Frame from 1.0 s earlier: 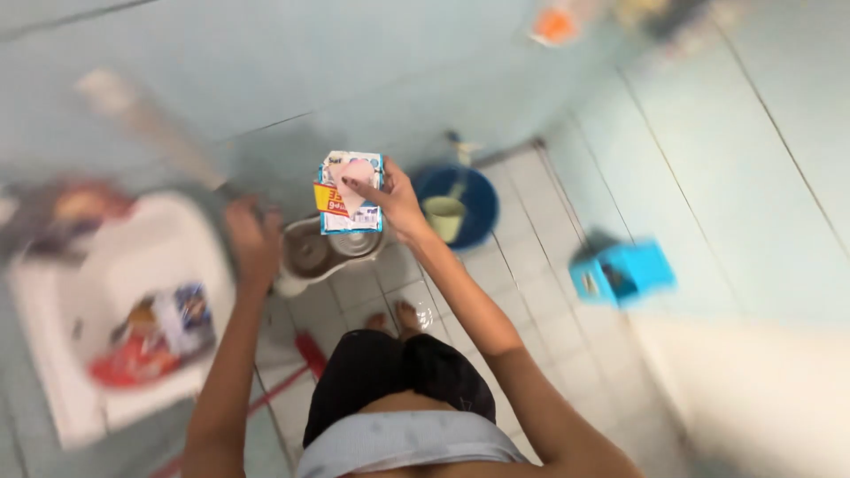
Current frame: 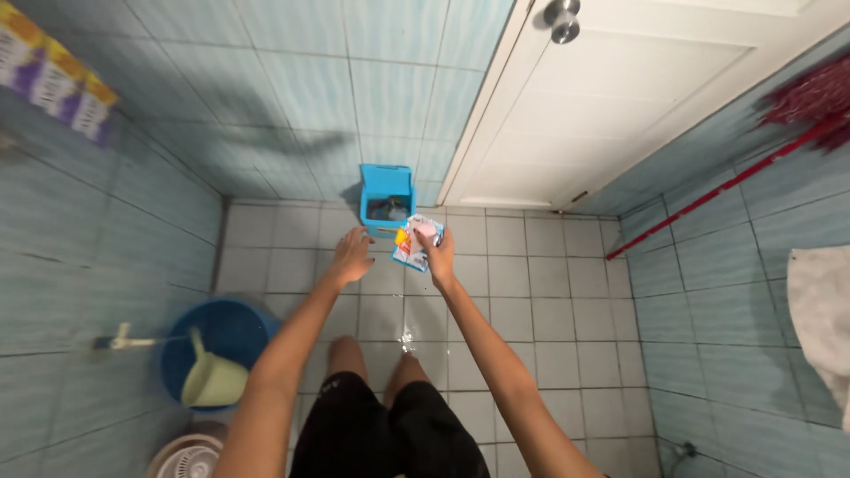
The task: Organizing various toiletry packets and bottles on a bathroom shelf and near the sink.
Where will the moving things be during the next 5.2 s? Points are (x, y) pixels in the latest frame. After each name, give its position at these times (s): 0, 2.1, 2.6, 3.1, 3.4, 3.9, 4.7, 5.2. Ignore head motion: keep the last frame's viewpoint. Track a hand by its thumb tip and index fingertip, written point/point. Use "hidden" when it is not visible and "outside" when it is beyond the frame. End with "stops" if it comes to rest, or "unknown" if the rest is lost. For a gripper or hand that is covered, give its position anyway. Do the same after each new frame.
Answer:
left hand: (374, 261)/(373, 241) (243, 319)/(216, 306) outside outside outside outside outside outside

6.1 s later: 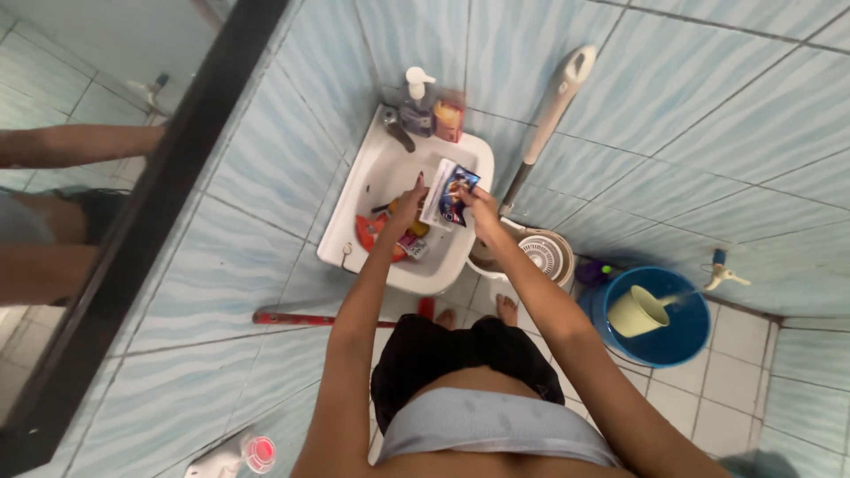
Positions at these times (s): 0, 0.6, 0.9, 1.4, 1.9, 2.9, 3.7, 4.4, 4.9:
bunch of blue, purple and green shampoo sachets: (452, 194) (466, 176) (473, 169) (481, 152) (504, 153) (492, 118) (506, 117) (469, 120) (455, 120)
white and pink Cream Silk sachet: (412, 244) (412, 244) (426, 259) (426, 227) (448, 151) (464, 130) (462, 126) (453, 106) (436, 107)
left hand: (422, 181)/(434, 196) (418, 244)/(393, 218) (425, 252)/(409, 245) (418, 224)/(409, 215) (432, 159)/(426, 140) (448, 161)/(434, 159) (453, 152)/(452, 164) (445, 144)/(420, 121) (452, 148)/(450, 134)
right hand: (461, 192)/(459, 188) (471, 186)/(470, 179) (474, 179)/(479, 168) (491, 164)/(505, 157) (506, 165)/(520, 157) (469, 144)/(476, 130) (503, 142)/(497, 130) (462, 168)/(469, 123) (443, 185)/(475, 122)

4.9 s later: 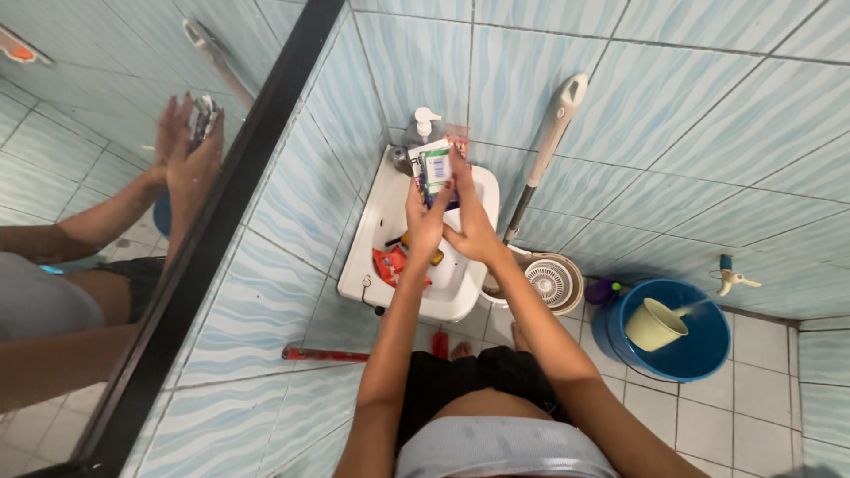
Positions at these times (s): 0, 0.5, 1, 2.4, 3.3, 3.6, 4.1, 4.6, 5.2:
bunch of blue, purple and green shampoo sachets: (440, 174) (472, 178) (585, 201) outside outside outside outside outside outside
white and pink Cream Silk sachet: (421, 166) (448, 167) (571, 182) outside outside hidden hidden hidden hidden
left hand: (440, 183)/(438, 169) (471, 181)/(460, 162) (590, 208)/(572, 176) outside outside outside outside outside outside
right hand: (436, 220)/(460, 160) (486, 183)/(488, 162) (609, 210)/(594, 190) outside outside outside outside outside outside

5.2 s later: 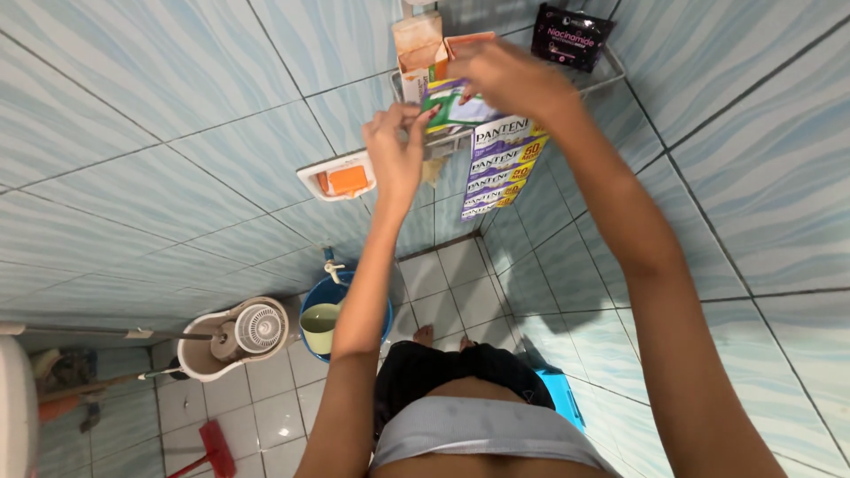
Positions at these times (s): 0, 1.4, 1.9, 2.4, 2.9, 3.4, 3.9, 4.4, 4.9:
bunch of blue, purple and green shampoo sachets: (458, 106) (457, 104) (456, 103) (458, 102) (436, 109) stops
left hand: (426, 114)/(422, 112) (418, 111)/(409, 108) (422, 113)/(405, 109) (416, 115)/(404, 111) (382, 126)/(371, 115) (354, 248)/(342, 229) (280, 325)/(249, 310) outside outside
right hand: (466, 92)/(448, 77) (471, 57)/(474, 48) (500, 74)/(522, 49) (487, 93)/(511, 55) (599, 63)/(594, 46) (567, 219)/(539, 202) (473, 234)/(460, 221) (255, 367)/(245, 363) (130, 459)/(132, 449)

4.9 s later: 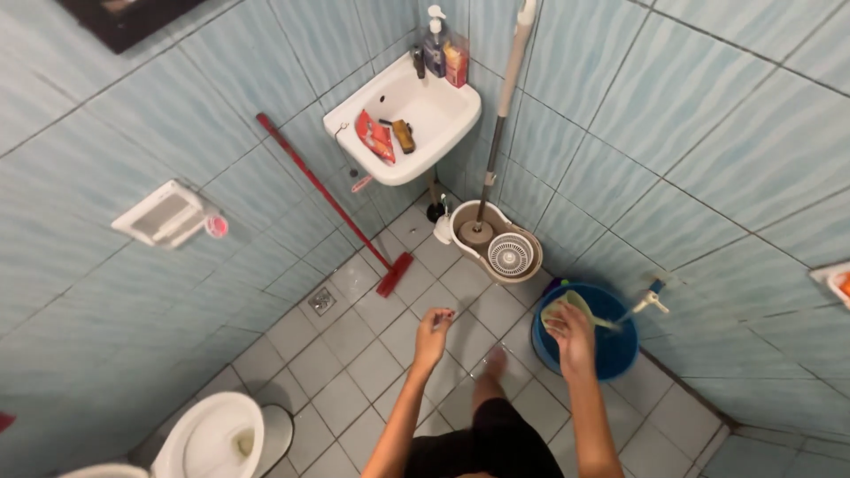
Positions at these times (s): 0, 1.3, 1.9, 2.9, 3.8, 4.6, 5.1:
red and peach packet: (456, 62) (463, 119) (498, 139) outside hidden outside outside
left hand: (449, 317)/(450, 313) (411, 155)/(412, 149) (497, 144)/(508, 138) (763, 443)/outside outside outside outside
right hand: (564, 309)/(559, 302) (452, 121)/(468, 110) (489, 158)/(517, 141) (785, 475)/(806, 477) unknown

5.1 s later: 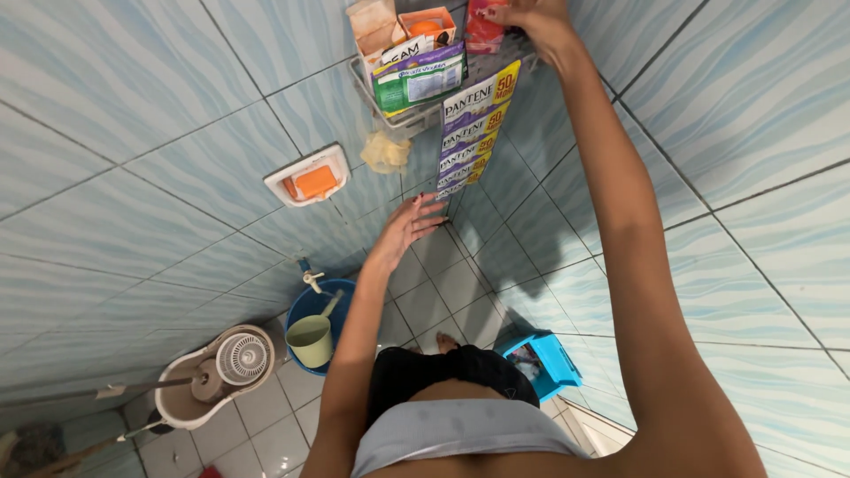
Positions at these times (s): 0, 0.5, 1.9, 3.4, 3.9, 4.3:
red and peach packet: (486, 24) (451, 5) stops
left hand: (416, 198)/(433, 194) (415, 203)/(432, 199) (385, 228)/(400, 224) (245, 327)/(270, 310) (257, 341)/(286, 323) (311, 311)/(341, 298)

